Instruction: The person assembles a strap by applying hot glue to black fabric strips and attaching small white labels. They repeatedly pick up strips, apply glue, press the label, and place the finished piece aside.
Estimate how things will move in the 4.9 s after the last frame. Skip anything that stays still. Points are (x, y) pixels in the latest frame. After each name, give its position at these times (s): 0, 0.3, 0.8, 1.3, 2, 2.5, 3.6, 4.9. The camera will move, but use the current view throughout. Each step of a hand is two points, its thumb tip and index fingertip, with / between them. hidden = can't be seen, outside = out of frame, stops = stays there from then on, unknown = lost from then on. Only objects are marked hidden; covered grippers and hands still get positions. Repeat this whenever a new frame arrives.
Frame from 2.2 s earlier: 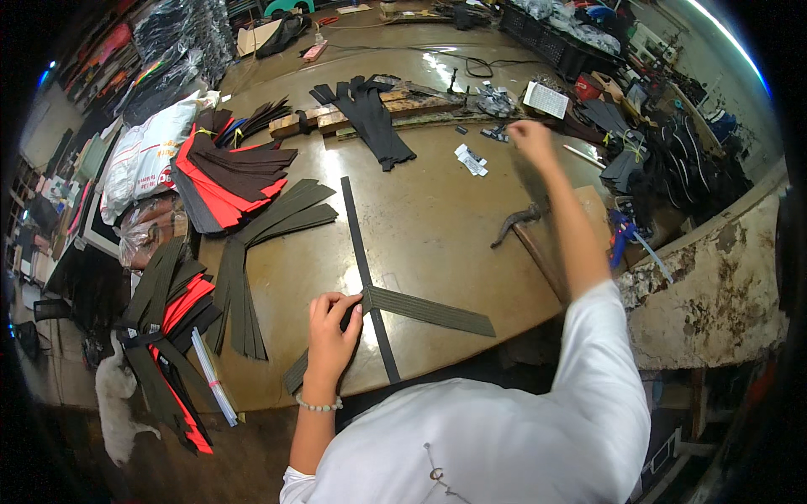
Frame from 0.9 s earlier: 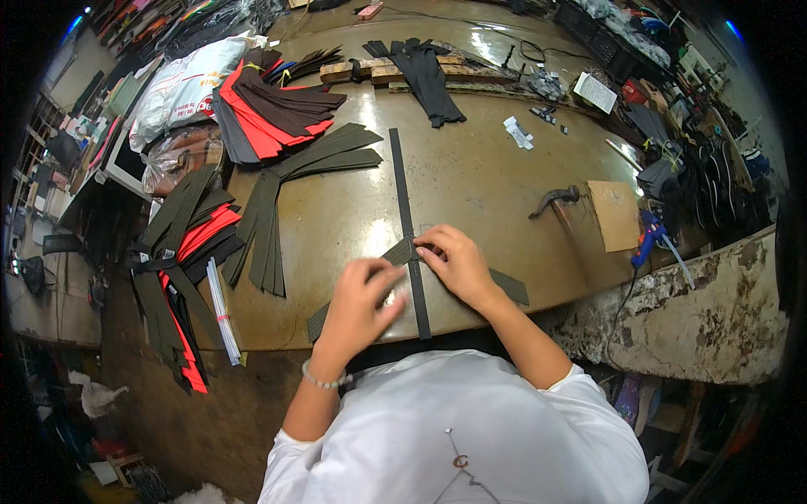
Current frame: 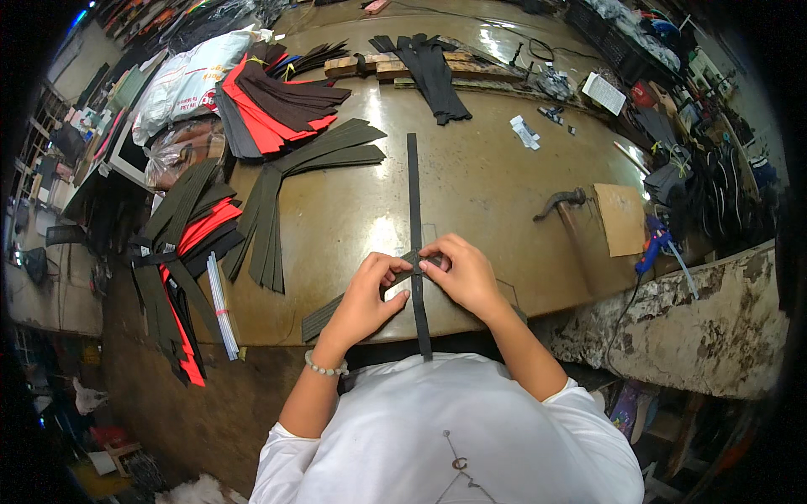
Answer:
olive V-shaped strap: (410, 262) (410, 261) (413, 270) (415, 269) (420, 268) (420, 268) (420, 268) (453, 277)
long black fabric strip: (416, 251) (416, 249) (418, 256) (420, 253) (419, 238) (419, 240) (419, 240) (452, 237)
wooden-handled hammer: (570, 227) (570, 227) (570, 227) (570, 227) (570, 227) (570, 227) (453, 273) (567, 227)
left hand: (407, 297)/(407, 269) (413, 313)/(414, 270) (414, 309)/(408, 276) (416, 283)/(408, 271) (419, 282)/(420, 258) (418, 279)/(418, 254) (387, 284)/(388, 267) (437, 262)/(433, 254)
right hand: (424, 266)/(425, 254) (423, 267)/(425, 255) (426, 276)/(429, 266) (426, 279)/(425, 262) (434, 238)/(438, 227) (455, 284)/(432, 272) (445, 278)/(465, 281) (448, 273)/(451, 282)

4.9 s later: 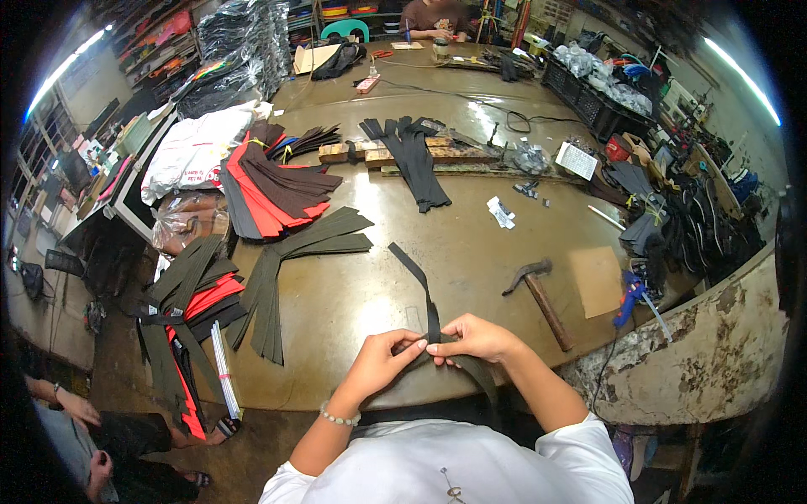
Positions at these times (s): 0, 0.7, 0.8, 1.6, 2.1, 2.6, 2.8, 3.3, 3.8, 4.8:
olive V-shaped strap: (435, 352) (416, 341) (414, 330) (420, 330) (414, 324) stops
long black fabric strip: (432, 318) (411, 306) (407, 304) (417, 338) stops
blue hot glue gun: (632, 294) (632, 294) (632, 294) (632, 294) (632, 294) (632, 294) (632, 294) (637, 282) (477, 307) (455, 335)
left hand: (419, 340)/(417, 332) (408, 329)/(401, 324) (409, 329)/(404, 324) (404, 329)/(409, 319) (383, 332)/(380, 318) (147, 357)/(146, 359) (163, 373)/(164, 376) (332, 431)/(344, 427) (395, 346)/(403, 327) (399, 344)/(403, 330)
right hand: (430, 349)/(434, 356) (420, 331)/(421, 312) (416, 321)/(417, 299) (435, 355)/(421, 347) (459, 378)/(440, 372) (446, 350)/(437, 340) (526, 328)/(522, 323) (627, 282)/(640, 286) (480, 320)/(490, 289) (457, 346)/(464, 319)

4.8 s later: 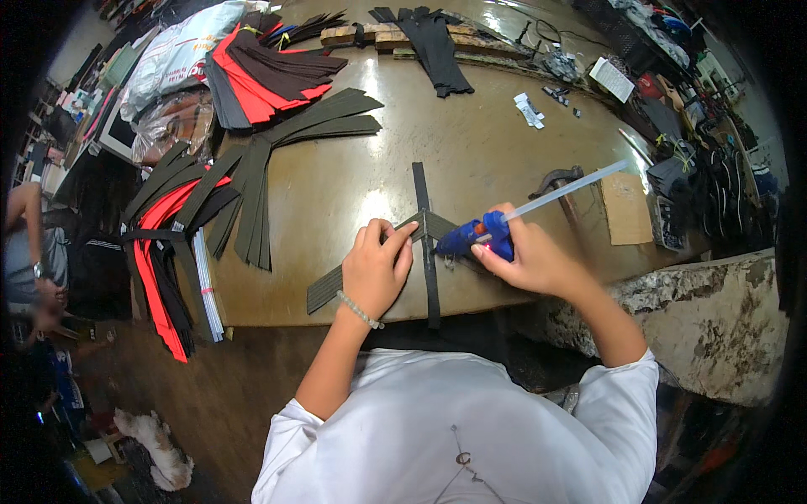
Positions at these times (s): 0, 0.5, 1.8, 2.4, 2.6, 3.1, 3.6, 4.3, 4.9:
blue hot glue gun: (480, 236) (644, 215) stops
strip of white labels: (528, 111) (528, 111) (455, 233) (432, 267) (342, 241) (376, 276) (403, 266) (387, 268) (402, 224)
small white label: hidden hidden hidden hidden hidden hidden hidden (438, 261) (428, 222)
left hand: (407, 245)/(413, 228) (411, 241)/(415, 225) (447, 232)/(460, 200) (325, 204)/(321, 185) (352, 227)/(364, 213) (376, 256)/(376, 251) (431, 263)/(427, 252) (427, 264)/(425, 256) (419, 224)/(404, 228)
right hand: (477, 251)/(486, 220) (640, 225)/(643, 239) (464, 257)/(462, 247) (445, 272)/(435, 269) (467, 247)/(466, 233) (424, 290)/(423, 271) (449, 262)/(440, 251) (445, 261)/(438, 256) (431, 219)/(439, 221)

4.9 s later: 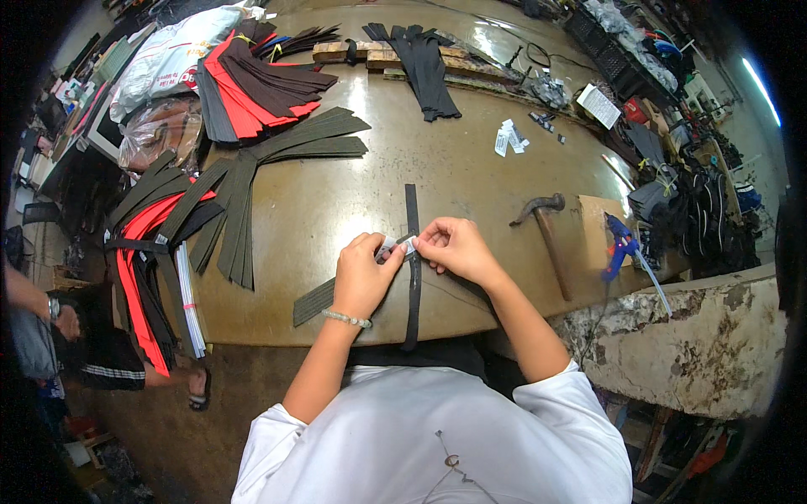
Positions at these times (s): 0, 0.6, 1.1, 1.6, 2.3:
long black fabric strip: (415, 267) (415, 267) (428, 283) (427, 260) (420, 226)
wooden-handled hammer: (549, 237) (549, 237) (549, 237) (549, 237) (448, 279)
strip of white labels: (385, 248) (388, 267) (392, 271) (405, 269) (372, 279)
small white label: (410, 246) (413, 265) (413, 265) (409, 267) (403, 269)
left hand: (400, 248)/(386, 251) (404, 269)/(396, 259) (407, 273)/(403, 268) (417, 276)/(411, 256) (377, 281)/(377, 265)
right hand: (413, 243)/(421, 246) (435, 315)/(444, 296) (428, 276)/(424, 261) (417, 241)/(416, 234) (459, 285)/(470, 288)

